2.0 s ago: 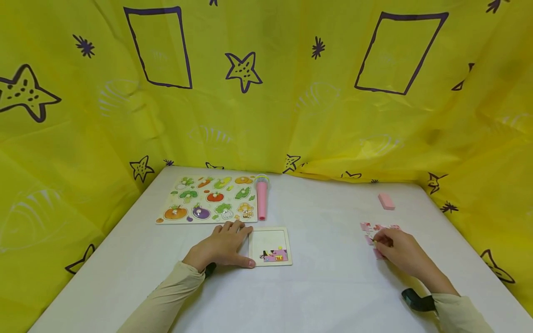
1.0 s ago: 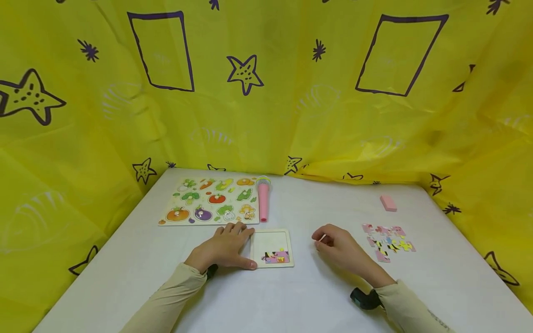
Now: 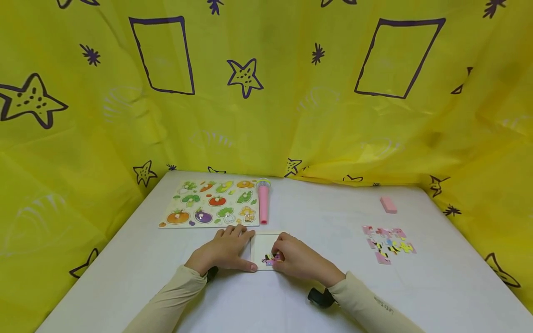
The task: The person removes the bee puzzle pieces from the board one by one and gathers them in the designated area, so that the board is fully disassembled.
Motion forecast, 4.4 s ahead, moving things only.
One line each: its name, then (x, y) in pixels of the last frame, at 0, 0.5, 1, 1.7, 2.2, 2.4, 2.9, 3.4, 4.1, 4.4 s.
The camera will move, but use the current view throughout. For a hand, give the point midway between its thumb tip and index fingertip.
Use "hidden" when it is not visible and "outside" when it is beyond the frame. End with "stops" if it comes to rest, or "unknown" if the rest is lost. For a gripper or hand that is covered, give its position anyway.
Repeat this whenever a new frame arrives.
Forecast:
pink puzzle piece with black stripes: (270, 261) (270, 261) (269, 260) (270, 261) (273, 258) (279, 256) (313, 251) (364, 250) (396, 253) (399, 255)
right hand: (278, 262) (279, 263) (278, 260) (280, 255) (281, 252) (288, 250) (321, 246) (372, 246) (406, 249) (410, 251)

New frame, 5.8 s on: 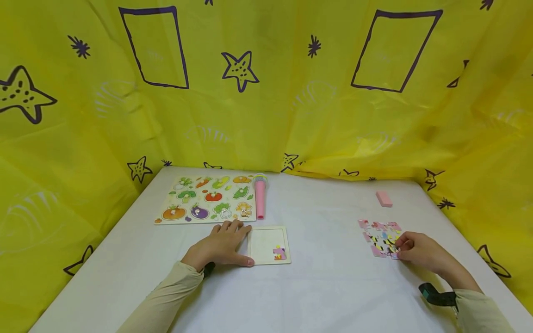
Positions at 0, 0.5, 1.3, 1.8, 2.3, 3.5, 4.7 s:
right hand: (401, 251) (402, 253) (351, 238) (306, 240) (284, 258) (284, 249) (292, 244)

